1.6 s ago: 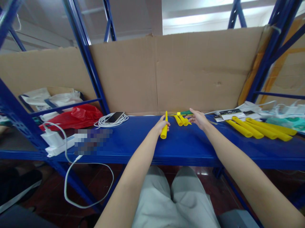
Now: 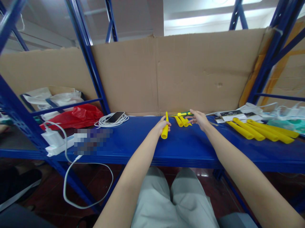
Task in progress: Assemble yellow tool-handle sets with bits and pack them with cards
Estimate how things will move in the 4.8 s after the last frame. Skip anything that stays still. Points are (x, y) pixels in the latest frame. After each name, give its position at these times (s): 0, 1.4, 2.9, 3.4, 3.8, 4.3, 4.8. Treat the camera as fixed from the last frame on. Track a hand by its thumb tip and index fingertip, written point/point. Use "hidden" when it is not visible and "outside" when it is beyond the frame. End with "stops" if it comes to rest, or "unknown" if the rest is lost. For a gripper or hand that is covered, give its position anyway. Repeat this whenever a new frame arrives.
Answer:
green and yellow screwdriver: (184, 114) (185, 114) (186, 113) (188, 116) (185, 123) (184, 128) (184, 129)
left hand: (170, 125)/(165, 115) (170, 125)/(166, 116) (171, 125)/(168, 116) (168, 123)/(163, 113) (170, 125)/(165, 116) (169, 126)/(166, 119) (163, 120)/(166, 113)
right hand: (189, 109)/(190, 113) (191, 108)/(190, 113) (193, 108)/(191, 112) (195, 110)/(192, 113) (189, 117)/(187, 121) (188, 124)/(189, 126) unknown

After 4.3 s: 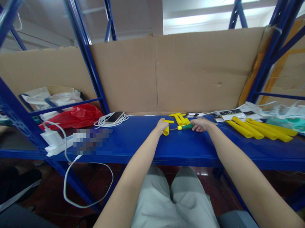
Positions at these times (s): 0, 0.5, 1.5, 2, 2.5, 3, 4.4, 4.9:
yellow T-shaped scraper handle: (166, 127) (166, 128) (166, 128) (166, 128) (164, 128) (161, 124) (154, 119) (159, 118)
black and white packaging card: hidden (196, 115) (196, 111) (191, 107) (187, 105) (179, 107) (179, 112) (170, 117)
left hand: (169, 125)/(165, 118) (163, 119)/(166, 113) (160, 121)/(163, 116) (169, 122)/(165, 123) (167, 124)/(164, 121) (160, 116)/(160, 116) (145, 117)/(143, 115) (158, 111)/(161, 111)

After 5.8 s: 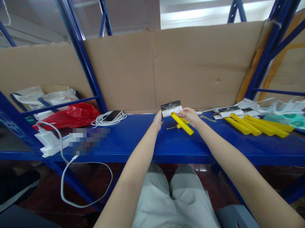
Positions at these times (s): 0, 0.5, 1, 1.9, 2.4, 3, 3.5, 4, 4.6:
yellow T-shaped scraper handle: (179, 122) (183, 123) (182, 125) (177, 118) (236, 109) (246, 116) (254, 124) stops
black and white packaging card: (172, 109) (173, 110) (170, 116) (171, 111) (232, 99) (236, 107) (239, 110) stops
yellow T-shaped scraper handle: (177, 118) (177, 118) (177, 118) (177, 118) (177, 118) (177, 118) (177, 118) (170, 117) (167, 120)
left hand: (162, 109)/(166, 109) (166, 105)/(168, 110) (164, 116)/(164, 111) (163, 112)/(163, 108) (164, 114)/(162, 111) (173, 120)/(175, 117) (180, 124)/(183, 121) (170, 120)/(172, 120) (165, 121)/(166, 122)
right hand: (179, 111)/(182, 110) (180, 111)/(181, 111) (172, 119)/(175, 110) (177, 117)/(171, 116) (230, 108)/(227, 104) (232, 112)/(234, 111) (192, 114)/(188, 114) (182, 123)/(180, 122) (183, 128)/(182, 127)

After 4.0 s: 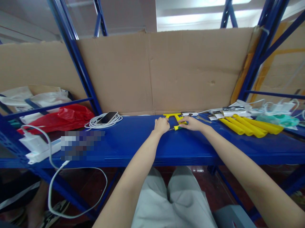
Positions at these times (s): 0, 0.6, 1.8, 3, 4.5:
green and yellow screwdriver: (180, 127) (182, 129) (197, 128) stops
yellow T-shaped scraper handle: (167, 118) (164, 122) (157, 128) (161, 129) (159, 128)
flat metal blade: (203, 119) (203, 119) (203, 119) hidden (173, 118)
left hand: (167, 122)/(169, 121) (162, 122)/(163, 124) (165, 126)/(162, 122) (168, 127)/(169, 122) (167, 123)/(169, 118)
right hand: (179, 125)/(177, 124) (180, 130)/(179, 128) (209, 119)/(207, 120) unknown

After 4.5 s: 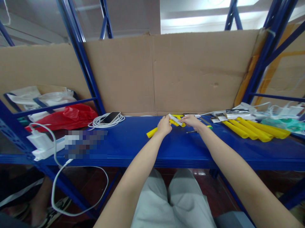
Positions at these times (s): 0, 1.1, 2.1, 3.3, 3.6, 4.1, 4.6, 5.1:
flat metal blade: (175, 120) (174, 118) (180, 126) (182, 122) (181, 122) (177, 123) stops
left hand: (169, 124)/(171, 120) (168, 123)/(171, 117) (170, 124)/(173, 119) (175, 125)/(178, 120) (174, 125)/(180, 121) (172, 127)/(177, 123) stops
right hand: (176, 121)/(180, 123) (178, 122)/(179, 124) (177, 123)/(179, 124) (178, 119)/(181, 120) (179, 119)/(182, 120) (193, 119)/(191, 118) (186, 123)/(188, 124) (193, 119)/(193, 119)

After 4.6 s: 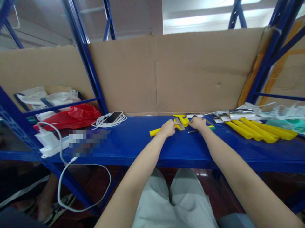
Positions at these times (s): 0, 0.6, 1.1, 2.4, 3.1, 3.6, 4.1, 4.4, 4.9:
flat metal blade: (179, 124) (179, 124) (179, 123) hidden hidden (183, 124) (186, 127) stops
small yellow clamp plate: hidden (191, 118) (190, 118) (181, 123) (181, 123) (181, 124) (183, 128) stops
left hand: (175, 127)/(179, 124) (174, 127)/(179, 124) (174, 127)/(179, 124) (177, 126)/(179, 117) (176, 126)/(179, 120) (176, 126)/(180, 123) (178, 128)/(183, 125) stops
right hand: (188, 123)/(190, 124) (195, 119)/(195, 119) (190, 110)/(189, 114) (177, 120)/(183, 122) (193, 116)/(190, 114) (199, 122)/(197, 120) stops

